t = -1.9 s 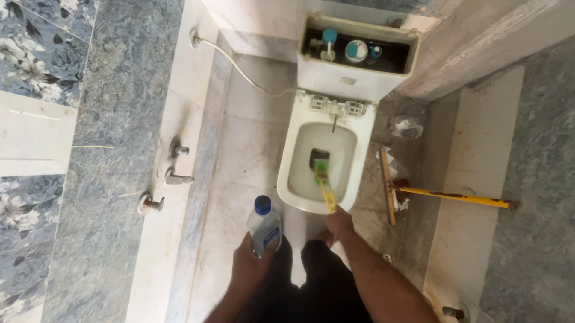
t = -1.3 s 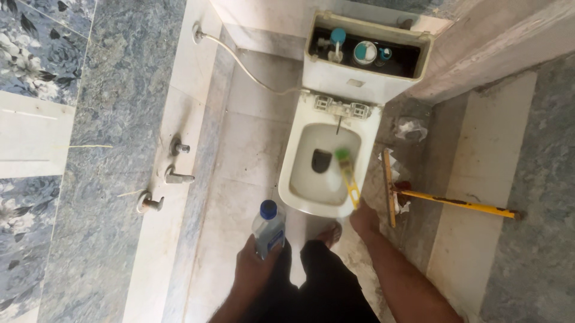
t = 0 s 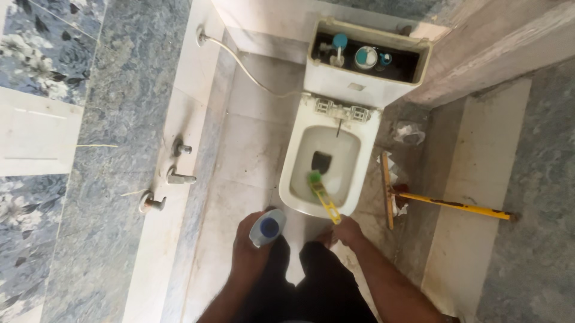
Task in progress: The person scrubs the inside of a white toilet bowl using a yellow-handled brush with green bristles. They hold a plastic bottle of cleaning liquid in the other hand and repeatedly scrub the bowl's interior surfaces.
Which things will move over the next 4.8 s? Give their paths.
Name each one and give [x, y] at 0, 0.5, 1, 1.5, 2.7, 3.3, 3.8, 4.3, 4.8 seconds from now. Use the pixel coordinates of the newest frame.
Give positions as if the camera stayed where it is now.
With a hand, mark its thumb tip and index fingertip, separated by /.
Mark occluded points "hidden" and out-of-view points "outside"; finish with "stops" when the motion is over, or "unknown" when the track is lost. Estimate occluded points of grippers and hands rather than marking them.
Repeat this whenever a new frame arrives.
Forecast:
yellow toilet brush with green bristles: [324, 198] [315, 176] [304, 120] [287, 179] [324, 251] [341, 250] [352, 249] [361, 244] [363, 233]
clear plastic bottle with blue cap: [267, 230] [243, 232] [212, 234] [206, 223] [262, 233] [271, 235] [274, 235] [277, 236] [280, 239]
left hand: [273, 232]/[263, 214] [251, 240]/[241, 219] [218, 242]/[211, 222] [213, 236]/[204, 213] [253, 250]/[253, 223] [258, 252]/[260, 225] [260, 254]/[263, 226] [262, 256]/[265, 228] [269, 260]/[270, 231]
right hand: [334, 226]/[335, 219] [324, 210]/[334, 198] [307, 150]/[316, 146] [302, 213]/[309, 201] [327, 286]/[339, 274] [342, 285]/[358, 274] [348, 282]/[361, 275] [351, 273]/[365, 268] [359, 261]/[373, 253]

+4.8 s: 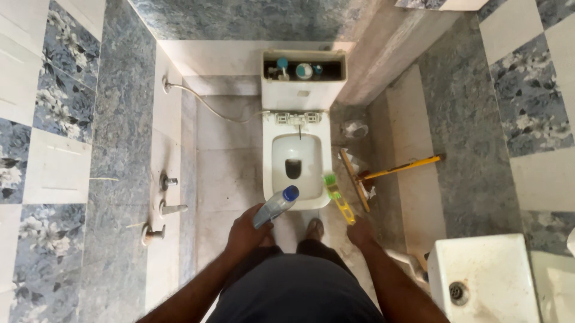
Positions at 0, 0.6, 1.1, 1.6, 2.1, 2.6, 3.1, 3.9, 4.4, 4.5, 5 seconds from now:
yellow toilet brush with green bristles: [341, 200] [346, 172] [350, 149] [344, 138] [338, 138] [339, 150] [345, 169] [347, 190] [343, 198] [344, 195] [337, 205]
clear plastic bottle with blue cap: [275, 207] [295, 205] [303, 205] [297, 195] [297, 197] [294, 199] [295, 202] [294, 208] stops
left hand: [271, 225]/[266, 205] [300, 224]/[286, 207] [308, 223]/[292, 207] [305, 212]/[287, 198] [306, 214]/[288, 199] [304, 216]/[285, 202] [305, 220]/[288, 206] [304, 227]/[288, 213] stops
right hand: [345, 223]/[354, 213] [360, 196]/[364, 188] [361, 170]/[364, 168] [356, 157]/[357, 155] [351, 158]/[353, 147] [356, 170]/[359, 168] [361, 193]/[363, 188] [364, 217]/[365, 209] [363, 221]/[362, 213] [362, 220]/[362, 213] [355, 225]/[357, 217]

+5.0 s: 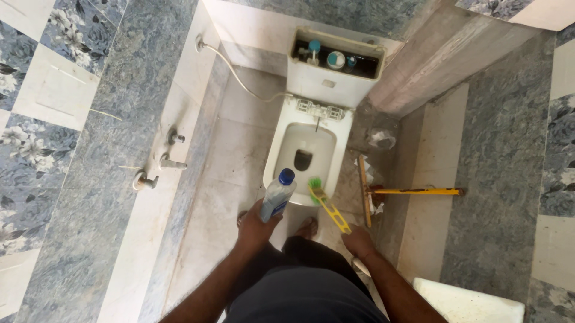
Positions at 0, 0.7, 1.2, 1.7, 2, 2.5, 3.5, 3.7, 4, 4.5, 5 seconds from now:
yellow toilet brush with green bristles: [331, 207] [329, 206] [322, 208] [323, 206] [313, 207] [313, 208] [302, 208] [299, 207] [302, 207] [295, 205] [304, 207]
clear plastic bottle with blue cap: [278, 195] [275, 196] [269, 196] [257, 189] [253, 182] [248, 177] stops
left hand: [280, 217]/[269, 199] [278, 218]/[267, 199] [273, 216]/[263, 199] [257, 210]/[249, 190] [250, 203]/[245, 184] [241, 199]/[239, 180] [241, 197]/[241, 176] [241, 196]/[241, 175] stops
right hand: [342, 233]/[347, 226] [341, 232]/[346, 226] [336, 233]/[340, 227] [330, 232]/[335, 229] [320, 233]/[327, 226] [315, 236]/[322, 229] [303, 237]/[309, 236] stops

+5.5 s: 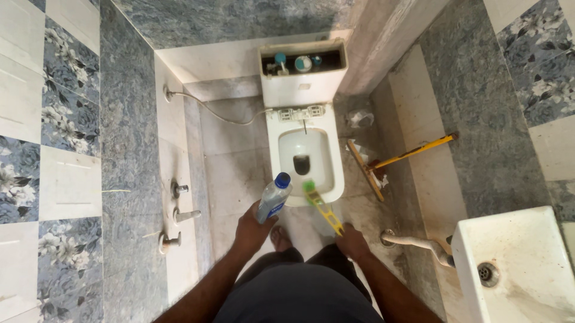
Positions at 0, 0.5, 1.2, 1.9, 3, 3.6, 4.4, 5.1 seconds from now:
yellow toilet brush with green bristles: [323, 208] [325, 210] [340, 204] [341, 200] [340, 201] [341, 201] [345, 205] [354, 203]
clear plastic bottle with blue cap: [273, 198] [274, 199] [284, 198] [289, 200] [297, 201] [298, 202] [297, 209] [298, 212]
left hand: [275, 219]/[265, 200] [276, 220]/[266, 200] [286, 219]/[275, 201] [294, 220]/[280, 202] [304, 219]/[288, 202] [305, 221]/[289, 204] [302, 229]/[289, 211] [304, 233]/[289, 214]
right hand: [338, 236]/[344, 231] [341, 234]/[343, 229] [358, 226]/[362, 216] [362, 222]/[366, 210] [358, 222]/[362, 213] [360, 222]/[363, 214] [366, 227]/[368, 217] [373, 227]/[376, 213]

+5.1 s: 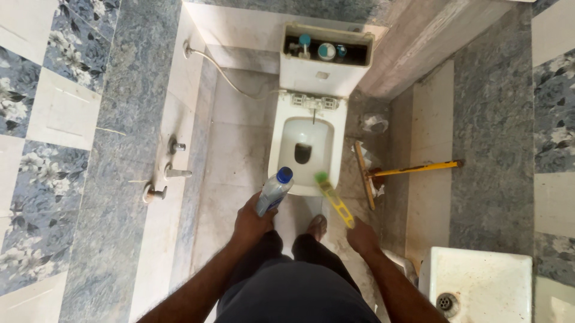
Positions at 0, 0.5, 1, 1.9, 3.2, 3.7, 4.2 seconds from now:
yellow toilet brush with green bristles: [336, 200] [346, 201] [342, 199] [350, 181] [352, 144] [350, 131] [346, 125]
clear plastic bottle with blue cap: [274, 191] [277, 195] [280, 196] [285, 191] [289, 175] stops
left hand: [274, 212]/[266, 191] [277, 214]/[268, 193] [280, 215]/[271, 194] [286, 210]/[276, 189] [291, 191]/[280, 172] stops
right hand: [348, 228]/[356, 215] [352, 229]/[361, 220] [353, 228]/[359, 219] [356, 207]/[362, 205] [361, 167]/[365, 164] [358, 156]/[361, 155] [355, 146]/[359, 146]

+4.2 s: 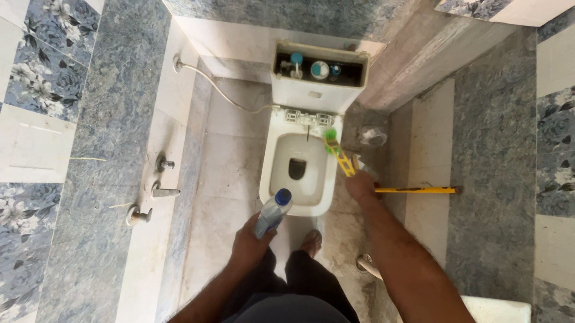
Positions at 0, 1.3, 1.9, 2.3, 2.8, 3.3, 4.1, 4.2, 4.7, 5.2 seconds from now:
yellow toilet brush with green bristles: [341, 153] [336, 219] [323, 236] [297, 231] [269, 226] [271, 211] [268, 154] [268, 147] [270, 136] [286, 147]
clear plastic bottle with blue cap: [272, 214] [263, 225] [244, 223] [229, 222] [215, 221] [210, 216] [200, 210] [199, 209] [217, 180] [230, 173]
left hand: [274, 233]/[263, 211] [261, 246]/[252, 222] [242, 245]/[235, 221] [226, 245]/[219, 221] [214, 242]/[207, 221] [209, 236]/[202, 216] [197, 230]/[193, 210] [197, 229]/[191, 210] [212, 203]/[206, 184] [225, 196]/[220, 179]
right hand: [350, 176]/[353, 176] [346, 248]/[354, 241] [331, 266]/[340, 258] [306, 263]/[315, 251] [278, 255]/[287, 244] [282, 242]/[291, 234] [275, 176]/[282, 178] [273, 166]/[282, 171] [277, 161]/[283, 164] [295, 172]/[301, 168]

